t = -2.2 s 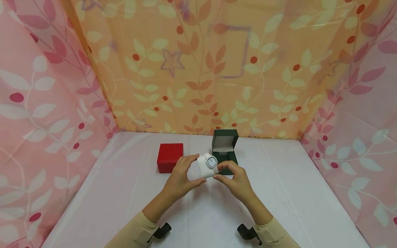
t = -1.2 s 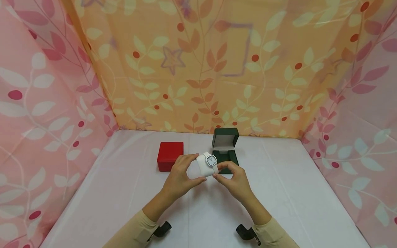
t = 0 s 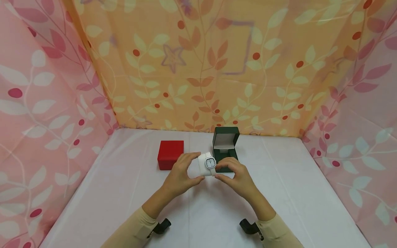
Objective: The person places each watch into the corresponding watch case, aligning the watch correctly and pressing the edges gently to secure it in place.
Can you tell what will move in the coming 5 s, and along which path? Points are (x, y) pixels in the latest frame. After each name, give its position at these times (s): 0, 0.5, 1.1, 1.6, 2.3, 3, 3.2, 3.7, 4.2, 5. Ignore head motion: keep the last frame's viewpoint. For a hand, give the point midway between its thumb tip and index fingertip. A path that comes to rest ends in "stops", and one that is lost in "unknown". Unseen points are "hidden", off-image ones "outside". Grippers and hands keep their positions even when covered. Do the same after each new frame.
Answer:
white watch on a white cushion: (208, 164) (212, 169) stops
left hand: (202, 167) (205, 171) stops

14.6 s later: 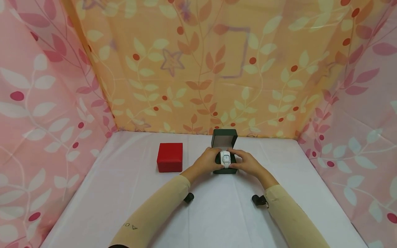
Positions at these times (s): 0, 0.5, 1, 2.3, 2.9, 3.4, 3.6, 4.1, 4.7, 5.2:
left hand: (223, 160) (223, 160) (223, 160) (222, 161) (222, 161) (220, 160) (218, 156) (213, 149) (212, 140) (214, 135)
right hand: (228, 158) (228, 159) (228, 159) (227, 159) (227, 159) (229, 158) (230, 157) (237, 153) (240, 145) (239, 138)

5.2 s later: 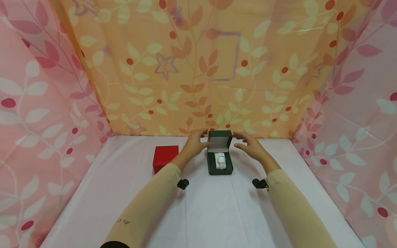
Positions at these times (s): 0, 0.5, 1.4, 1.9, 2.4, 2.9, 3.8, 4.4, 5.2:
left hand: (209, 137) (211, 136) (210, 136) (211, 138) (211, 140) (211, 141) (211, 143) (211, 145) (212, 148)
right hand: (233, 139) (231, 136) (230, 136) (230, 138) (231, 140) (231, 141) (231, 144) (231, 146) (231, 148)

